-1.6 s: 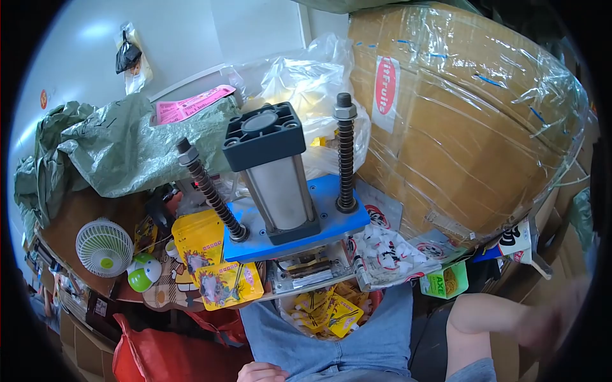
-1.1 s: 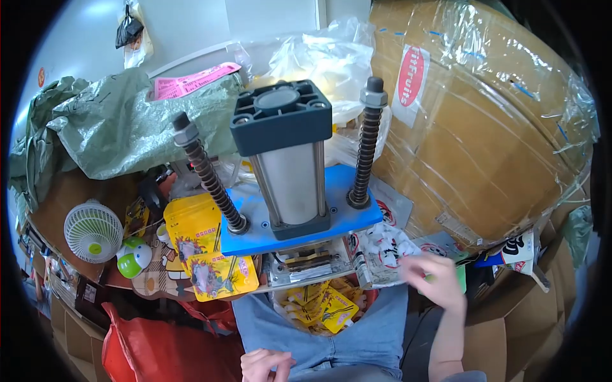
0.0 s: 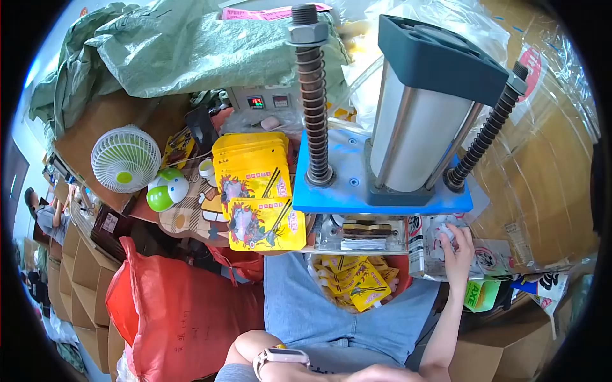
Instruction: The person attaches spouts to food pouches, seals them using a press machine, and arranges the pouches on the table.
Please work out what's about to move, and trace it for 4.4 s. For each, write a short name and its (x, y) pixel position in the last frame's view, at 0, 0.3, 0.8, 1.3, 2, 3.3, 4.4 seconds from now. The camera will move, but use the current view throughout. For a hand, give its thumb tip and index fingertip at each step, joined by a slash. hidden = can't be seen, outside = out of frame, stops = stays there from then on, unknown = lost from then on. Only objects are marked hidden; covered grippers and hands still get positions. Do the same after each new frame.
yellow food pouch: (267, 224) (267, 224) (270, 226) (270, 223) (270, 220) (273, 239) (370, 260)
white plastic spout: (447, 232) (435, 279) (386, 354) outside (363, 335) (396, 362) hidden
left hand: outside (302, 256)/(273, 215) (277, 254)/(280, 232) (287, 243)/(283, 223) (288, 254)/(288, 208) (280, 260)/(286, 241) (363, 240)/(367, 240)
right hand: (444, 237)/(449, 227) (426, 282)/(432, 274) (360, 365)/(365, 347) outside (362, 333)/(361, 307) (378, 364)/(378, 348) (433, 257)/(438, 249)

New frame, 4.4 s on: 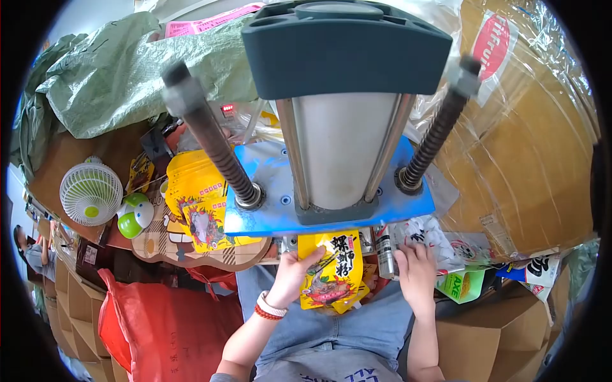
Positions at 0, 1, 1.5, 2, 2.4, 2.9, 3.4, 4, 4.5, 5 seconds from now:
yellow food pouch: (331, 269) (335, 282) (335, 282) (335, 282) hidden hidden hidden hidden hidden hidden
yellow food pouch: (218, 225) (308, 317) (330, 274) (331, 268) (331, 268) hidden hidden hidden hidden hidden
yellow food pouch: hidden (202, 213) (202, 213) (237, 251) (302, 311) (331, 270) (335, 280) (335, 280) (335, 280) hidden
yellow food pouch: hidden hidden hidden (201, 210) (201, 210) (201, 210) (201, 210) (242, 258) (312, 317) (332, 276)
white plastic spout: hidden (324, 328) (327, 306) (330, 285) (332, 269) hidden hidden hidden hidden hidden
white plastic spout: hidden hidden hidden (397, 291) (315, 331) hidden hidden (329, 265) hidden hidden
white plastic spout: hidden hidden hidden hidden hidden hidden hidden (358, 300) (324, 336) hidden
left hand: (321, 250)/(327, 247) (311, 329)/(311, 320) (320, 255)/(320, 249) (245, 272)/(243, 263) (282, 326)/(292, 319) (314, 261)/(318, 257) (222, 190)/(200, 169) (252, 273)/(246, 256) (308, 332)/(317, 320) (323, 258)/(328, 252)
right hand: (402, 258)/(407, 248) (329, 344)/(330, 325) (402, 264)/(407, 261) (381, 301)/(399, 287) (323, 347)/(322, 337) (406, 265)/(416, 246) (397, 243)/(403, 235) (351, 307)/(356, 295) (336, 346)/(331, 334) (402, 242)/(404, 229)

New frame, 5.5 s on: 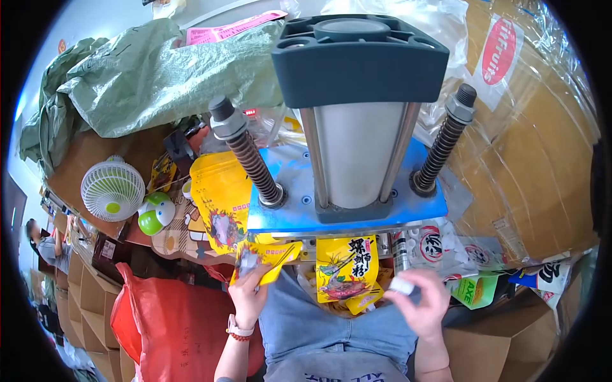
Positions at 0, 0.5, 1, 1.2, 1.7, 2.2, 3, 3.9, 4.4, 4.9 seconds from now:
yellow food pouch: (265, 261) (344, 298) (349, 269) (349, 269) (349, 269) (349, 269) hidden hidden hidden hidden
yellow food pouch: (232, 229) (232, 229) (232, 229) (248, 239) (313, 306) (348, 269) (342, 312) (342, 312) (342, 312) hidden
yellow food pouch: hidden hidden hidden hidden (240, 231) (240, 231) (298, 287) (346, 267) stops
yellow food pouch: hidden hidden hidden hidden hidden hidden (237, 230) (237, 230) (259, 249) (310, 293)
white plastic spout: (402, 286) (354, 283) (352, 266) (351, 259) (349, 241) hidden hidden hidden hidden hidden
white plastic spout: hidden hidden hidden (419, 266) (325, 321) hidden hidden (335, 328) (335, 328) hidden
white plastic spout: hidden hidden hidden hidden hidden hidden hidden hidden (420, 229) (344, 314)
left hand: (264, 281)/(268, 269) (334, 307)/(332, 303) (321, 255)/(308, 246) (284, 272)/(264, 241) (297, 323)/(317, 312) (337, 257)/(340, 253) (294, 311)/(305, 300) (292, 243)/(268, 223) (265, 265)/(268, 256) (295, 314)/(312, 307)
right hand: (388, 294)/(400, 279) (350, 310)/(362, 277) (399, 271)/(409, 262) (408, 278)/(415, 263) (339, 335)/(333, 317) (413, 244)/(409, 229) (334, 320)/(337, 301) (412, 234)/(414, 224) (415, 236)/(423, 222) (357, 324)/(351, 313)

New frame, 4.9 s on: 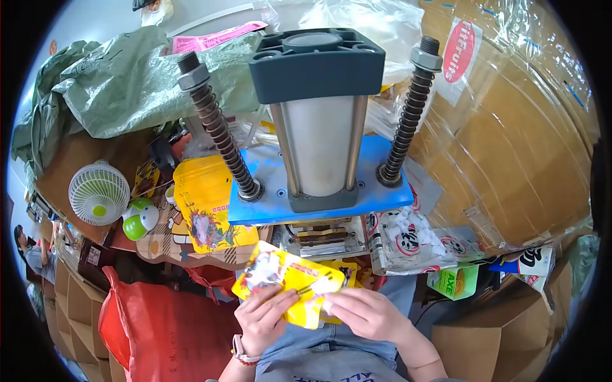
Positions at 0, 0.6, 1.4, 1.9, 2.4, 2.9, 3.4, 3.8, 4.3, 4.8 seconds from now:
yellow food pouch: (289, 282) (324, 264) (326, 263) (307, 283) (325, 287) hidden hidden hidden hidden hidden
clear plastic bag of pouches: (335, 282) (335, 282) (335, 282) (335, 282) (343, 294) (347, 306) (334, 303) (330, 297) (336, 288) (336, 284)
left hand: (277, 306)/(293, 299) (313, 255)/(317, 253) (280, 296)/(277, 284) outside (325, 329)/(322, 323) (241, 269)/(242, 269) (347, 334)/(351, 331) (342, 282)/(342, 276) (345, 283)/(340, 272) (322, 267)/(327, 269)
right hand: (337, 313)/(330, 302) (394, 251)/(399, 233) (376, 291)/(376, 287) (322, 298)/(322, 289) (384, 267)/(387, 267) (432, 287)/(420, 294) (316, 320)/(327, 322) (336, 295)/(327, 289) (347, 278)/(343, 283) (330, 288)/(333, 274)

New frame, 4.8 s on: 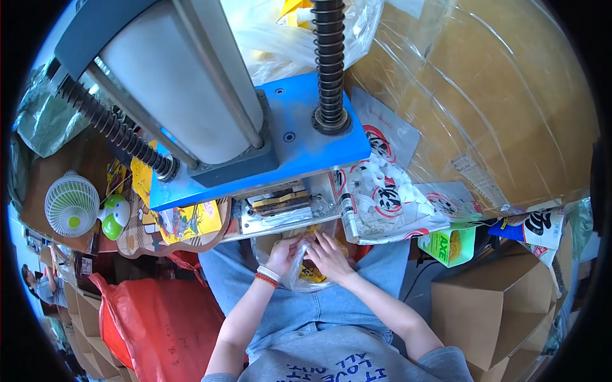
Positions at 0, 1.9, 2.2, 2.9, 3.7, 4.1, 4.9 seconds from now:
clear plastic bag of pouches: (302, 260) hidden hidden (309, 276) hidden outside outside

